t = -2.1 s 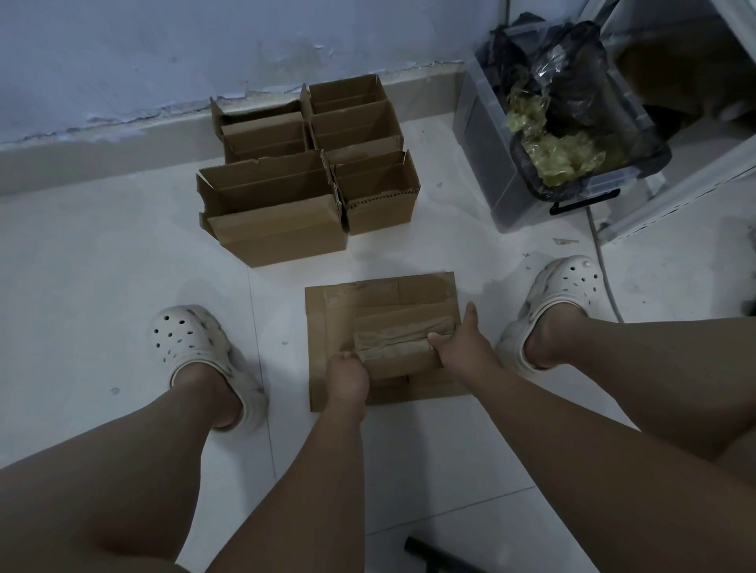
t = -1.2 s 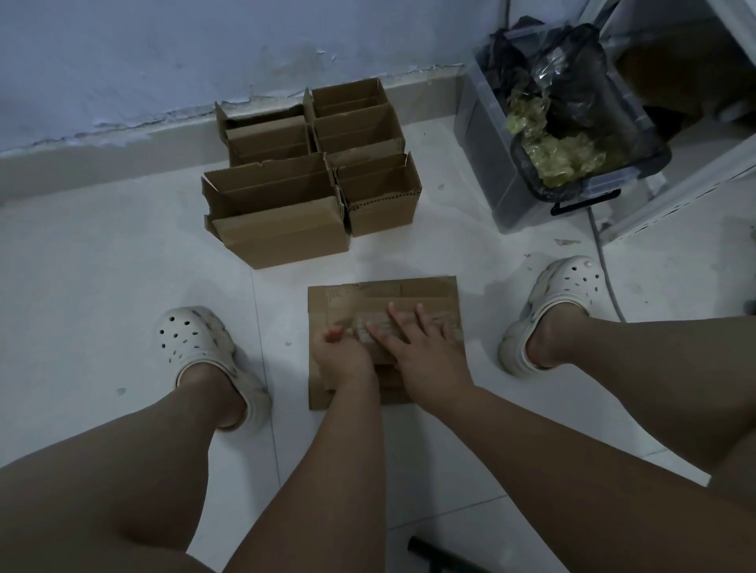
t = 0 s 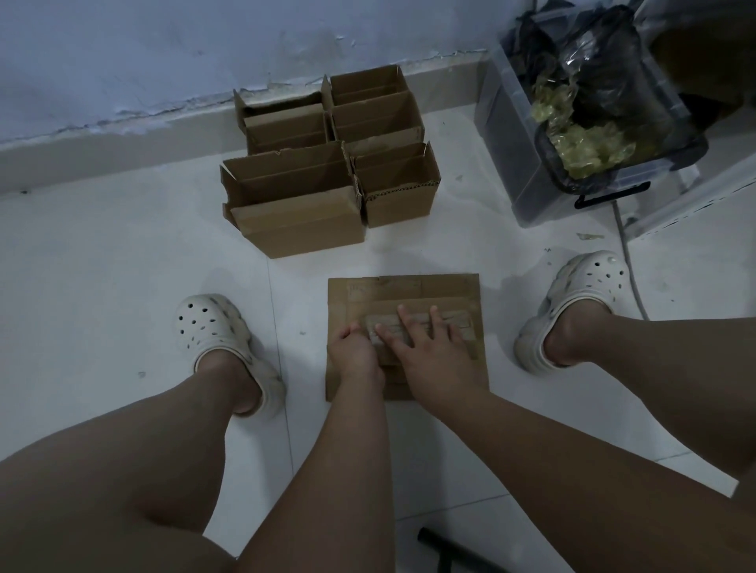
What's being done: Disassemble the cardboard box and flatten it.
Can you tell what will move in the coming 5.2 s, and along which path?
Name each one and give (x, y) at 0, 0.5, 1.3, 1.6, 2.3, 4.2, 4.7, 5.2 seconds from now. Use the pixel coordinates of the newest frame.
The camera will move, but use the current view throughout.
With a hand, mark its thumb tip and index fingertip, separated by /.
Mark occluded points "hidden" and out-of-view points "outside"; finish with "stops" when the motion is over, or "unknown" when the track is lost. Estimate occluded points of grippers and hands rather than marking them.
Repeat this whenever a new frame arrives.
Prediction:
strip of clear packing tape: (418, 327) (397, 328) (416, 330) (407, 334) (424, 324) (497, 321) (486, 324) (484, 322)
left hand: (360, 330)/(368, 325) (339, 323)/(349, 319) (357, 322)/(367, 321) (357, 336)/(370, 334) (391, 325)/(397, 306) (429, 381)/(419, 323) (434, 377)/(417, 323) (435, 378)/(418, 323)
right hand: (406, 361)/(378, 317) (402, 361)/(379, 318) (407, 354)/(389, 324) (402, 356)/(388, 321) (413, 331)/(405, 309) (544, 311)/(547, 311) (481, 324)/(491, 305) (489, 315)/(490, 315)

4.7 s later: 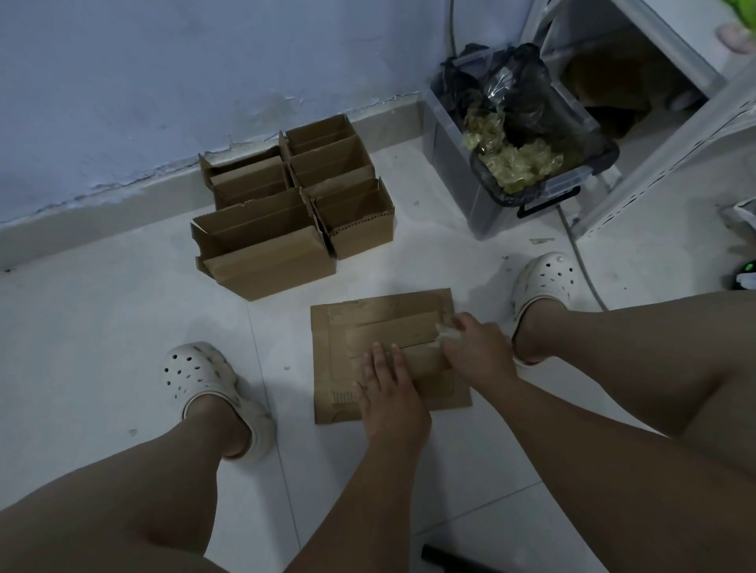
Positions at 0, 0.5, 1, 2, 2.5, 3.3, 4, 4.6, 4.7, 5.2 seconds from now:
small cardboard box: (396, 347) (399, 347) (396, 347) (414, 360) (377, 359) (385, 367) stops
strip of clear packing tape: (448, 333) (445, 332) (457, 330) (456, 339) (430, 321) (472, 349) (458, 341) hidden hidden hidden
left hand: (410, 391)/(387, 342) (411, 392)/(388, 342) (412, 390)/(388, 342) (451, 375)/(415, 312) (411, 369)/(389, 307) (422, 381)/(398, 315) stops
right hand: (446, 334)/(455, 316) (451, 325)/(454, 325) (468, 295)/(464, 285) (434, 332)/(435, 324) (421, 324)/(428, 337) (475, 353)/(469, 337) (467, 327)/(457, 348) (441, 323)/(460, 354) (450, 313)/(450, 356) (442, 328)/(448, 355)

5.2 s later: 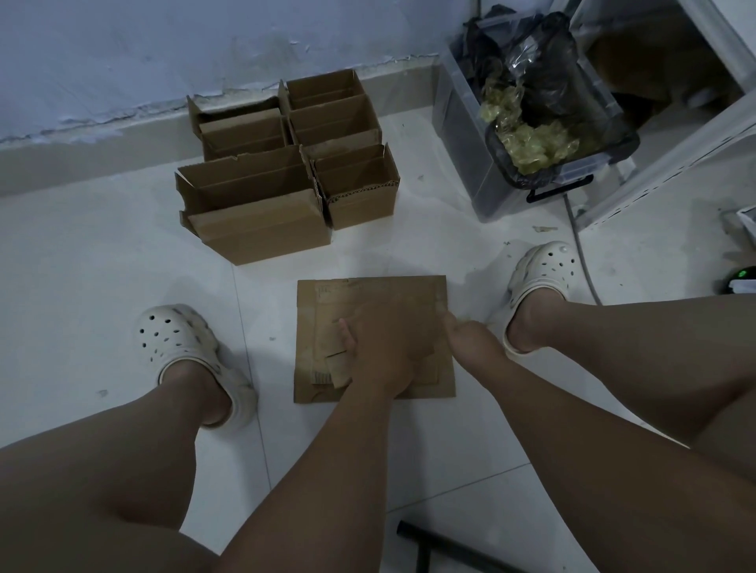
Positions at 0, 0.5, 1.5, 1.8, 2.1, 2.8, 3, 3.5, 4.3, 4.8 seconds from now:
small cardboard box: (378, 340) (379, 341) (408, 305) (415, 312) (418, 312) (391, 320) (393, 318) (412, 326) (411, 328) (404, 328)
left hand: (413, 358)/(393, 290) (414, 357)/(394, 290) (452, 306)/(409, 242) (459, 316)/(414, 251) (464, 316)/(418, 249) (425, 328)/(420, 322) (436, 384)/(438, 364) (468, 379)/(453, 370) (407, 352)/(363, 306) (384, 339)/(351, 308)
right hand: (440, 310)/(442, 337) (411, 296)/(433, 326) unknown

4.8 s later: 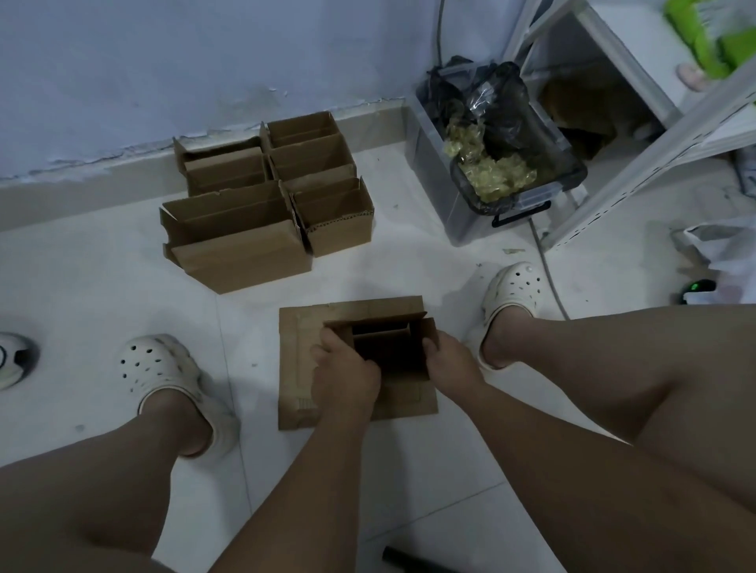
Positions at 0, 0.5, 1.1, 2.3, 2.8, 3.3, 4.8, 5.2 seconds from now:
small cardboard box: (380, 348) (375, 330) (349, 318) (355, 357) (352, 355) (362, 383) stops
long cardboard box: (236, 239) (236, 239) (236, 239) (236, 239) (236, 239) (231, 248) (357, 276) (383, 327)
left hand: (362, 359)/(329, 330) (327, 305)/(327, 316) (306, 345)/(305, 342) (361, 399)/(357, 382) (304, 251)/(291, 232) (267, 276)/(266, 265) (224, 312)/(272, 298) (278, 321)/(316, 332)
right hand: (428, 335)/(421, 342) (428, 305)/(423, 333) (396, 324)/(399, 314) (375, 404)/(377, 376) (343, 347)/(348, 336) (363, 355)/(364, 350) (442, 250)/(418, 255) (435, 301)/(436, 266)

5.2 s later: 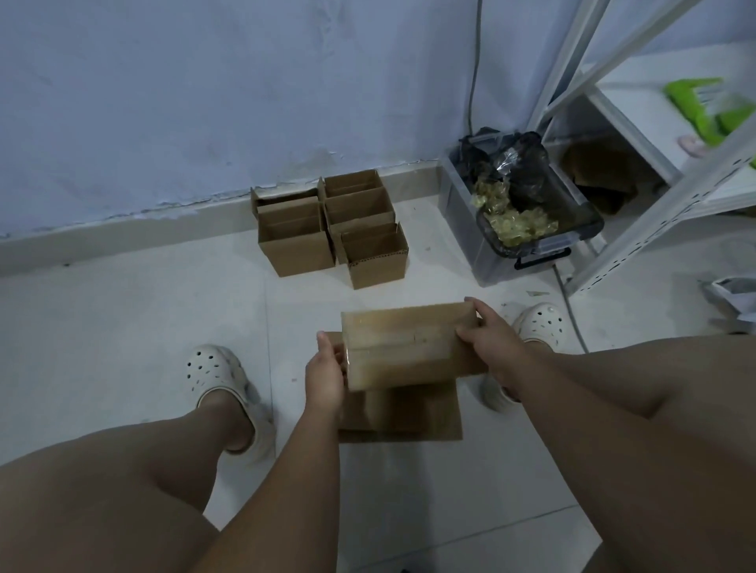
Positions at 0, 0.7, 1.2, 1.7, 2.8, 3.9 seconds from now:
long cardboard box: (411, 346) (415, 360) stops
left hand: (324, 331)/(354, 344) (367, 344)/(362, 357) (350, 354)/(365, 365) (346, 368)/(349, 370) (339, 363)/(345, 365) (352, 352)/(346, 350)
right hand: (458, 325)/(460, 296) (465, 351)/(461, 350) (467, 350)/(466, 353) (411, 377)/(386, 348) (404, 397)/(372, 355) (406, 395)/(373, 353)

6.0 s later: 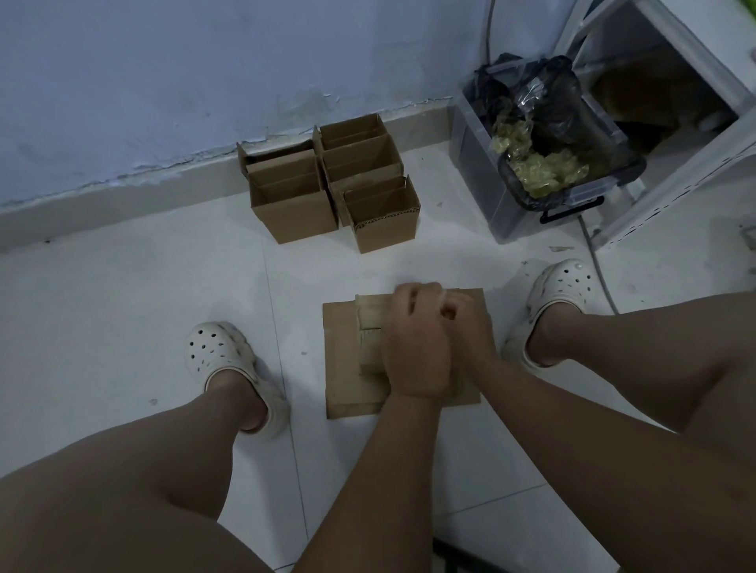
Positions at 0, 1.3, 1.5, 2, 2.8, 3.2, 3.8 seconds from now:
long cardboard box: (419, 333) (415, 327) (414, 328) (414, 327) (408, 329) stops
strip of clear packing tape: (442, 306) (484, 300) (504, 282) (474, 310) (465, 324) (472, 325) (472, 314)
left hand: (431, 302)/(429, 288) (429, 343)/(421, 313) (428, 342)/(421, 312) (426, 342)/(423, 314) (418, 347)/(417, 321) stops
right hand: (432, 307)/(427, 318) (482, 307)/(489, 274) (503, 312)/(503, 297) (450, 322)/(470, 301) (442, 383)/(459, 331) (460, 359)/(463, 326) (493, 316)/(475, 306)

